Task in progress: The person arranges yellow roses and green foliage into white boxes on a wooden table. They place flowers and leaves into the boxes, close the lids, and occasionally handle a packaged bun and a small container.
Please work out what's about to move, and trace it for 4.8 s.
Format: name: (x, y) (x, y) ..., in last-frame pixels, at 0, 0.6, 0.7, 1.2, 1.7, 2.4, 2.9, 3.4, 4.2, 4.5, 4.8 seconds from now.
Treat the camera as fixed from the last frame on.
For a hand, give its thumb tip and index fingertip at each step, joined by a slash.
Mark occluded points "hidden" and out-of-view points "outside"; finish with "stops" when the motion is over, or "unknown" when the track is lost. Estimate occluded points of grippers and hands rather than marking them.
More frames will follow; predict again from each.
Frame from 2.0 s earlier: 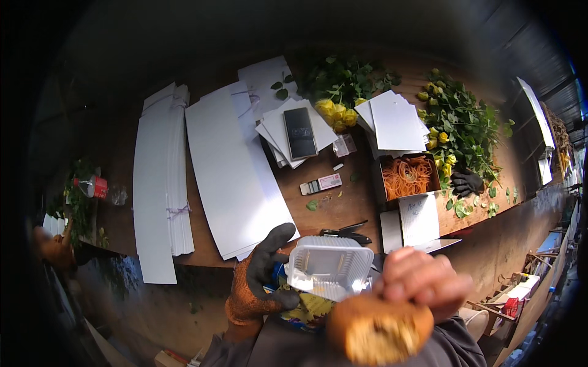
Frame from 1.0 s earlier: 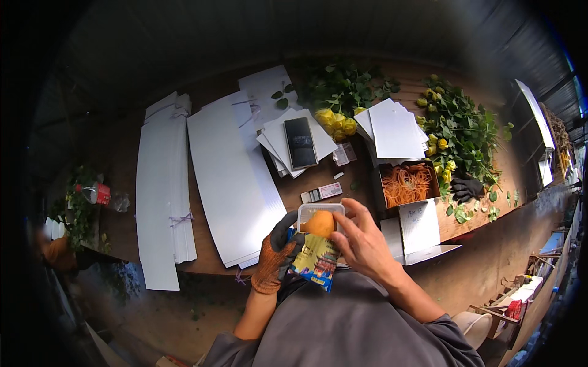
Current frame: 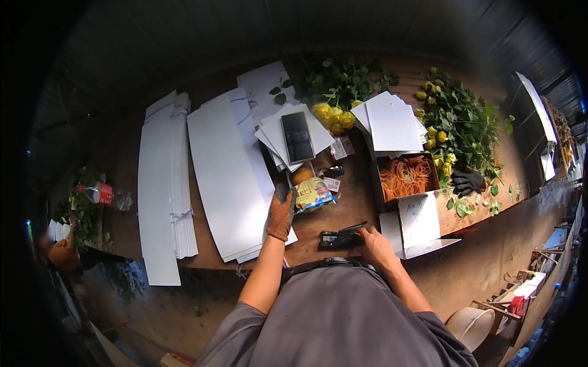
small square white sheet: (394, 123) (394, 123) (394, 123) (394, 123) (346, 167) (241, 231) (243, 238) (238, 207) (175, 197) (259, 203) (401, 239)
long white corrugated sheet: (157, 193) (157, 193) (157, 193) (157, 193) (151, 200) (134, 232) (185, 226) (241, 234) (219, 235) (324, 235) (415, 229)
left hand: (295, 191)/(290, 184) (281, 231)/(261, 210) (286, 237)/(267, 215) (273, 252)/(244, 225) (196, 274)/(164, 253) (181, 278)/(176, 261) (177, 245)/(172, 235) (237, 263)/(229, 247) (151, 227)/(149, 213) (221, 247)/(211, 229) (379, 244)/(370, 228)
right hand: (358, 250)/(359, 233) (360, 237)/(353, 222) (363, 223)/(362, 216) (412, 151)/(404, 138) (390, 173)/(386, 172) (263, 236)/(265, 228) (253, 243)/(254, 231) (267, 222)/(250, 213) (269, 252)/(276, 220) (421, 334)/(410, 329) (481, 254)/(473, 251)

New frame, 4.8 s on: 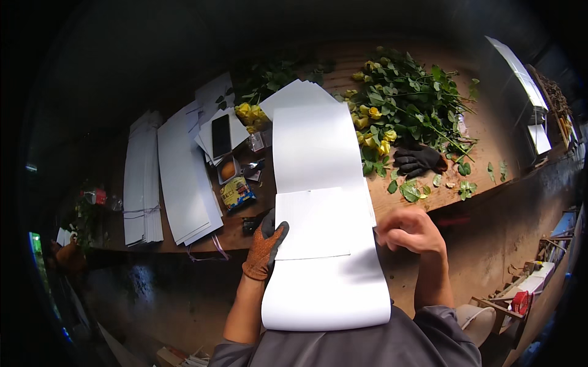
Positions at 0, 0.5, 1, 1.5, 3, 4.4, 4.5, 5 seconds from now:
small square white sheet: (312, 223) (318, 211) (323, 199) (328, 192) stops
long white corrugated sheet: (322, 211) (340, 231) (337, 221) (332, 201) (322, 176) stops
yellow rose with leafy stem: hidden hidden hidden hidden hidden (468, 88) (455, 86) (447, 89)
left hand: (280, 226)/(275, 211) (301, 214)/(299, 206) (327, 244)/(334, 232) (333, 243)/(342, 233) (326, 241)/(328, 226) (328, 237)/(330, 225) stops
right hand: (383, 241)/(377, 237) (346, 230)/(339, 208) (351, 224)/(336, 207) (387, 147)/(384, 149) (374, 199)/(371, 200) (480, 82)/(476, 68) (473, 81)/(471, 69) (455, 88)/(446, 73)

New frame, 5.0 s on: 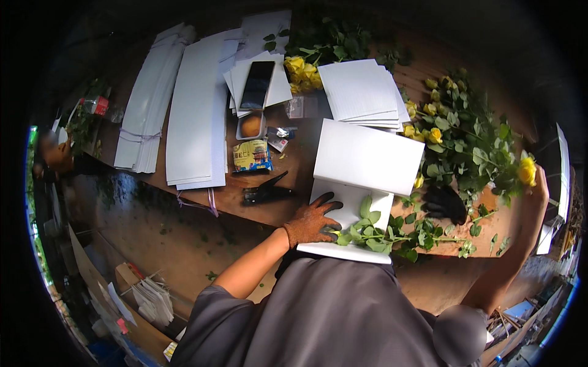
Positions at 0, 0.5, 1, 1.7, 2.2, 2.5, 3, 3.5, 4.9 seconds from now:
black and orange work glove: (445, 204) hidden hidden hidden hidden hidden (507, 212) (321, 226) (277, 179)
yellow rose with leafy stem: (510, 170) (452, 204) (458, 206) (382, 225) (382, 233) stops
left hand: (330, 241)/(337, 229) (330, 239)/(336, 227) (330, 239)/(337, 227) (330, 237)/(337, 194) (322, 241)/(337, 217) (321, 239)/(336, 215) (327, 240)/(341, 216) (336, 233)/(342, 211) (330, 229)/(335, 217)
right hand: (519, 179)/(521, 161) (443, 204)/(439, 198) (443, 211)/(438, 202) (351, 225)/(350, 220) (410, 198)/(409, 198) (461, 215)/(462, 209) (512, 210)/(508, 208) (287, 190)/(285, 183) (431, 156)/(439, 146)

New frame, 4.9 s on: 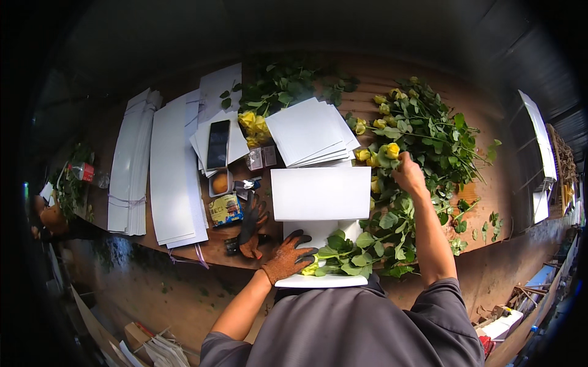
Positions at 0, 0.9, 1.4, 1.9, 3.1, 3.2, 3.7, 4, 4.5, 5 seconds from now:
yellow rose with leafy stem: (413, 163) (385, 213) (357, 243) (357, 251) (357, 251) (357, 251) hidden hidden hidden hidden
yellow rose with leafy stem: hidden hidden hidden (400, 196) (421, 195) (421, 205) (356, 226) (357, 231) (351, 236) (351, 236)
left hand: (309, 262)/(312, 250) (311, 261)/(314, 249) (311, 260)/(306, 234) (308, 252)/(308, 238) (312, 247)/(311, 233) (312, 246)/(311, 232) (311, 247)/(295, 221) (310, 245)/(299, 220) (307, 252)/(304, 232) (305, 250)/(302, 230)
right hand: (394, 171)/(400, 158) (392, 228)/(380, 212) (344, 247)/(331, 243) (388, 205)/(386, 203) (423, 206)/(420, 201) (425, 204)/(422, 200) (329, 232)/(320, 227) (328, 237)/(319, 232) (371, 231)/(369, 234) (396, 197)/(387, 193)

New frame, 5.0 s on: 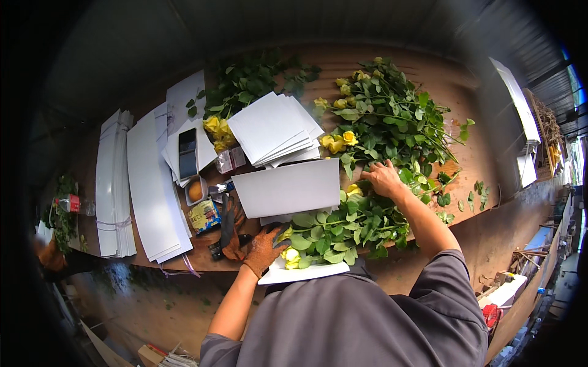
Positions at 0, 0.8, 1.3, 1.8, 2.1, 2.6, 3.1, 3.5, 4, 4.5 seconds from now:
round golden bun: (196, 190) (196, 190) (196, 190) (196, 190) (196, 190) (196, 190) (196, 190) (196, 190) (196, 190) (183, 217)
small clear plastic tray: (196, 191) (196, 191) (196, 191) (196, 191) (196, 191) (196, 191) (196, 191) (196, 191) (202, 189) (183, 215)
yellow rose with leafy stem: (381, 174) (380, 180) (512, 118) (355, 209) (332, 217) (329, 216) (319, 227) hidden hidden hidden
left hand: (288, 246)/(282, 226) (288, 247)/(281, 227) (287, 247)/(281, 228) (294, 246)/(288, 228) (293, 246)/(289, 230) (293, 245)/(287, 224) (291, 243)/(283, 220) (192, 233)/(178, 221) (201, 243)/(192, 232) (182, 251)/(189, 237)
right hand: (373, 180)/(364, 177) (365, 191)/(359, 181) (503, 112)/(498, 106) (343, 223)/(327, 211) (314, 227)/(301, 222) (312, 222)/(297, 217) (308, 241)/(299, 225) (253, 252)/(248, 248) (215, 200)/(212, 192) (202, 217)/(199, 212)

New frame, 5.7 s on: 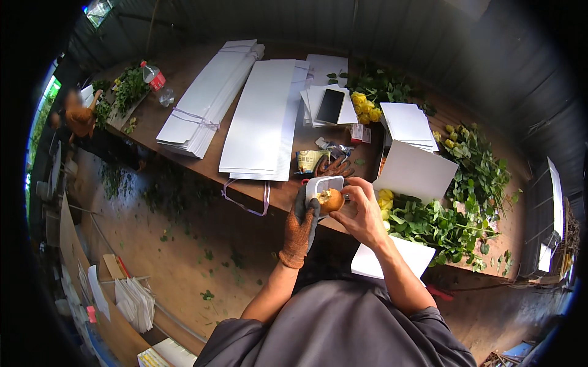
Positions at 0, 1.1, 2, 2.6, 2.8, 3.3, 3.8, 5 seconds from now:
round golden bun: (330, 200) hidden (377, 295) (347, 229) (339, 199) (344, 149) (343, 140) (343, 140)
small clear plastic tray: (323, 193) (360, 268) (357, 276) (344, 224) (338, 193) (344, 147) (343, 142) (343, 142)
left hand: (315, 204)/(307, 186) (319, 263)/(336, 251) (324, 296)/(341, 268) (319, 237)/(328, 226) (316, 212)/(318, 200) (328, 146)/(335, 147) (323, 150)/(318, 149) (251, 190)/(255, 176)
right hand: (334, 212)/(345, 190) outside (400, 300)/(398, 292) (356, 264)/(356, 232) (367, 243)/(376, 209) (388, 268)/(401, 239) (390, 316)/(390, 312) (443, 295)/(440, 294)

